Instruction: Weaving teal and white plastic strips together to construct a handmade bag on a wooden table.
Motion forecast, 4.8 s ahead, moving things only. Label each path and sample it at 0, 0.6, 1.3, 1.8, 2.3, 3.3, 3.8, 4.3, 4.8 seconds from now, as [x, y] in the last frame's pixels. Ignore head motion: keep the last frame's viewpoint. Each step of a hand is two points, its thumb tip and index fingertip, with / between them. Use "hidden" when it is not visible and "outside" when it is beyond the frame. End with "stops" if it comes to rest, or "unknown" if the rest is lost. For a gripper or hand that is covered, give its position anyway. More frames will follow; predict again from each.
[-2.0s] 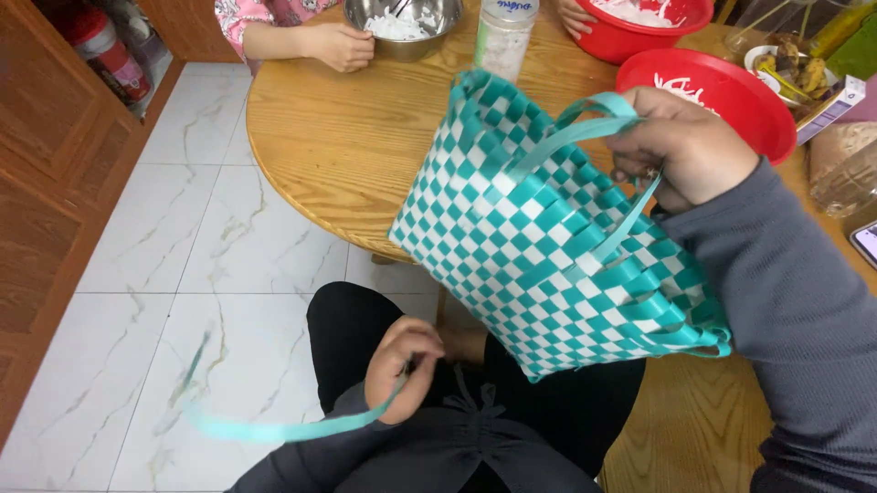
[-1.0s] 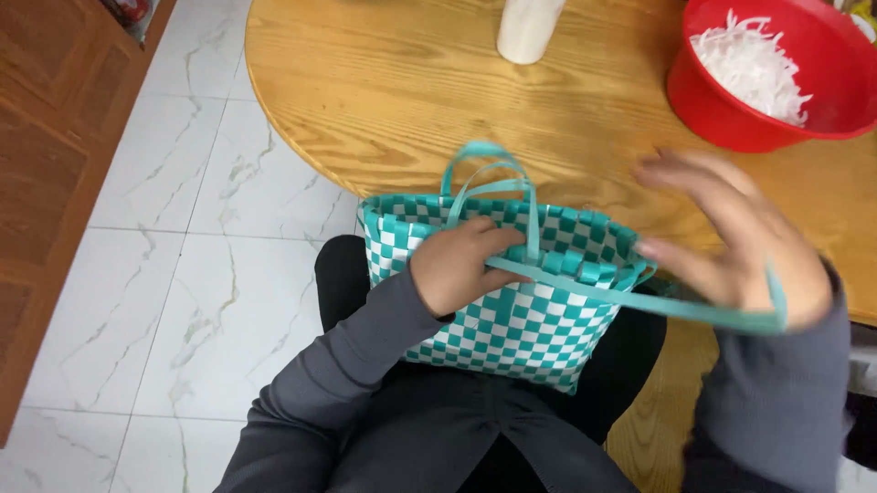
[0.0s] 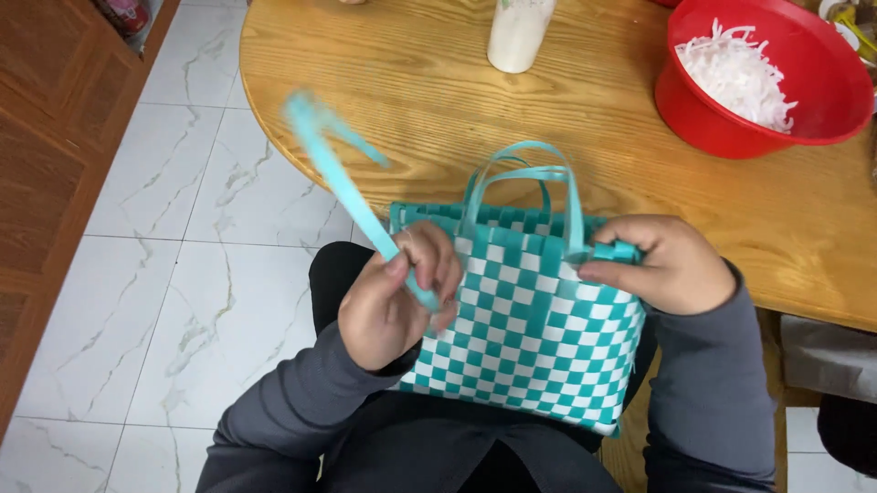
teal and white woven bag: [518, 318] [491, 327] [488, 328] [480, 331] [490, 318] [468, 316] [474, 305] stops
light teal plastic strip: [343, 185] [415, 203] [356, 348] [407, 273] [452, 195] outside [470, 195] [504, 226] [252, 228]
light teal plastic strip with split end: [528, 174] [505, 188] [495, 189] [484, 188] [499, 188] [452, 141] [567, 278] [541, 291] [618, 256]
left hand: [406, 255]/[423, 288] [530, 249]/[548, 257] [527, 246]/[537, 249] [547, 256]/[539, 273] [532, 252]/[532, 255] outside/[506, 6] [492, 263]/[513, 267] [515, 300]/[522, 333] [310, 240]/[351, 253]
right hand: [580, 272]/[591, 264] [540, 305]/[531, 270] [533, 295]/[521, 265] [563, 275]/[540, 277] [531, 286]/[523, 252] [528, 293]/[510, 250] [572, 334]/[578, 257] [512, 341]/[603, 261] [586, 288]/[592, 279]

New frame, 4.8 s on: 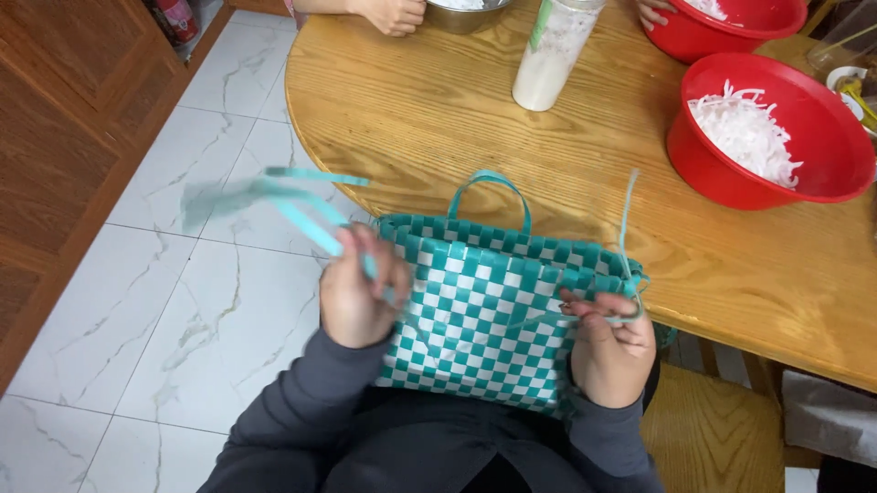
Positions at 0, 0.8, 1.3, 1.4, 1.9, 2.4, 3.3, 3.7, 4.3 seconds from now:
light teal plastic strip: [295, 216] [186, 206] [533, 310] [532, 323] [493, 338] [540, 355] [526, 324] [507, 322] [517, 329]
light teal plastic strip with split end: [623, 281] [496, 345] [567, 288] [569, 287] [581, 286] [583, 321] [546, 317] [535, 317] [544, 329]
left hand: [343, 233]/[379, 250] [201, 231]/[236, 216] [452, 363]/[491, 336] [446, 367]/[482, 340] [373, 384]/[406, 362] [418, 407]/[417, 395] [458, 360]/[470, 354] [405, 344]/[425, 345] [381, 340]/[391, 335]
right hand: [592, 308]/[598, 300] [538, 313]/[532, 304] [545, 308]/[521, 294] [559, 305]/[537, 289] [601, 296]/[565, 295] [608, 288]/[622, 269] [618, 283]/[623, 263] [614, 292]/[608, 277] [661, 305]/[668, 285]

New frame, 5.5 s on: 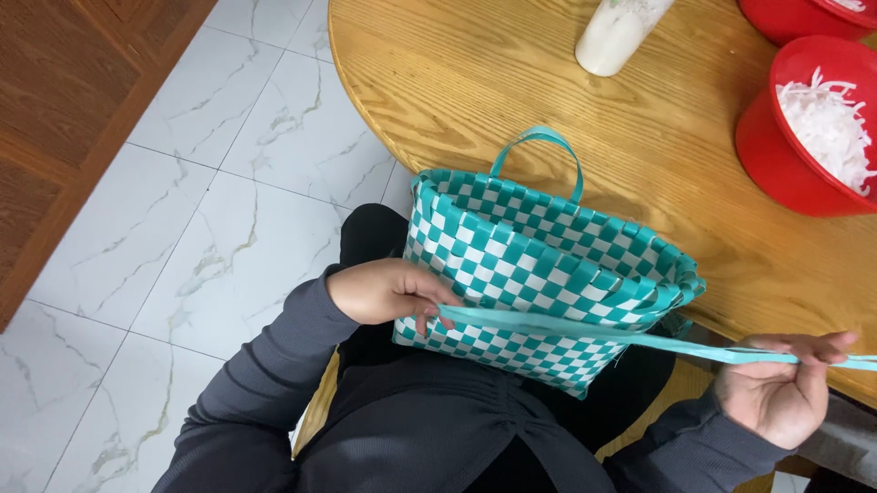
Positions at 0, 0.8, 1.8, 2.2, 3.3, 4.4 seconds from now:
light teal plastic strip: [603, 333] [601, 339] [572, 350] [622, 317] [627, 337] [683, 227]
light teal plastic strip with split end: [623, 338] [598, 390] hidden hidden hidden hidden
left hand: [435, 310]/[464, 311] [479, 360]/[478, 335] [601, 322]/[622, 309] [595, 325]/[617, 314] [543, 361]/[569, 346] [556, 301]/[570, 323]
right hand: [811, 362]/[850, 337] [770, 342]/[802, 320] [617, 320]/[622, 323] [616, 321]/[613, 299] [749, 323]/[733, 307] outside/[858, 128]

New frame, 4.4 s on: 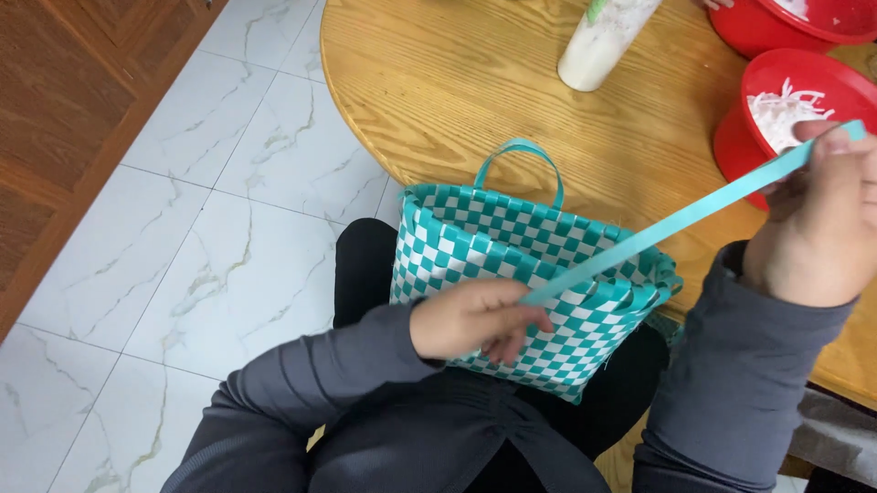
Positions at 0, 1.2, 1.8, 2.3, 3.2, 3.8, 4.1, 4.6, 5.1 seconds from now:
teal and white woven bag: [528, 281] [528, 281] [528, 281] [528, 281] [510, 300] [535, 282] [522, 284] [571, 303] [567, 299]
light teal plastic strip: [651, 236] [578, 366] [530, 326] [523, 310] [425, 149] [430, 195] [319, 211] [435, 235] [455, 233]
left hand: [534, 310]/[549, 332] [440, 269]/[417, 286] [524, 332]/[531, 331] [516, 310]/[522, 308] [534, 259]/[525, 256] [514, 320]/[515, 322] [445, 242]/[461, 235] [449, 237]/[452, 235] [462, 238]/[466, 237]
right hand: [838, 143]/[805, 140] [703, 330]/[703, 327] [543, 331]/[548, 315] [563, 330]/[564, 314] [547, 236]/[539, 231] [564, 339]/[582, 308] [568, 334]/[589, 310] [614, 367]/[652, 328] [597, 329]/[623, 295]

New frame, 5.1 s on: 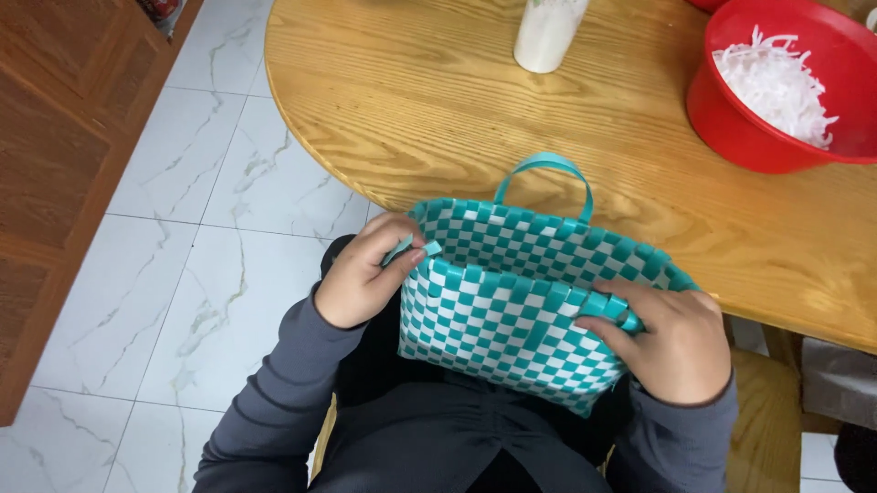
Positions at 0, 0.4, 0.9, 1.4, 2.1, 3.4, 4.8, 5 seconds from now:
teal and white woven bag: [534, 301] [538, 327] [521, 335] [498, 348] [488, 349] [499, 336] [519, 357] [514, 361]
light teal plastic strip: [411, 246] [359, 198] [433, 150] [488, 137] [492, 148] [567, 253] [565, 212] [563, 211]
left hand: [420, 251]/[424, 249] [519, 306]/[545, 303] [572, 257]/[560, 275] [578, 264]/[555, 275] [587, 270]/[560, 282] [550, 212]/[557, 215] [563, 288]/[569, 276] [564, 315]/[561, 307]
right hand: [577, 324]/[599, 284] [598, 300]/[600, 252] [591, 296]/[572, 265] [589, 300]/[576, 278] [575, 300]/[570, 283] [571, 336]/[553, 303] [560, 221]/[558, 250] [543, 240]/[536, 252]

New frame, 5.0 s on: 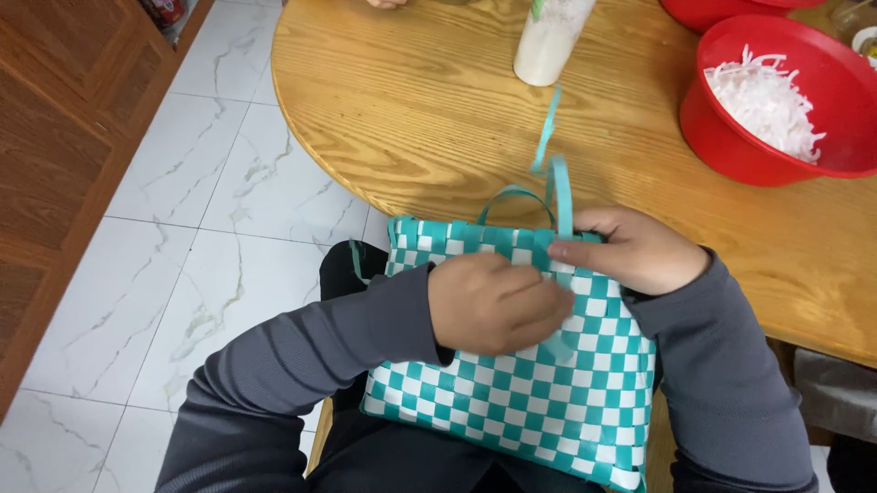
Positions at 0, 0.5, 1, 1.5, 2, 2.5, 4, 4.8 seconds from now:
teal and white woven bag: [514, 356] [516, 349] [507, 343] [503, 332] [499, 331] [497, 327] [498, 322] [487, 318]
light teal plastic strip: [562, 212] [574, 213] [553, 224] [539, 229] [561, 231] [552, 222] [560, 239] [554, 234]
left hand: [562, 311]/[560, 303] [571, 319]/[544, 327] [539, 325]/[528, 330] [523, 331]/[518, 339] [495, 324]/[531, 334] [523, 317]/[529, 314] [517, 323]/[533, 321] [514, 320]/[533, 308]
right hand: [542, 240]/[535, 253] [543, 249]/[570, 273] [522, 255]/[544, 277] [511, 282]/[513, 277] [526, 288]/[542, 304] [528, 271]/[531, 292] [549, 329]/[511, 292] [537, 313]/[518, 291]

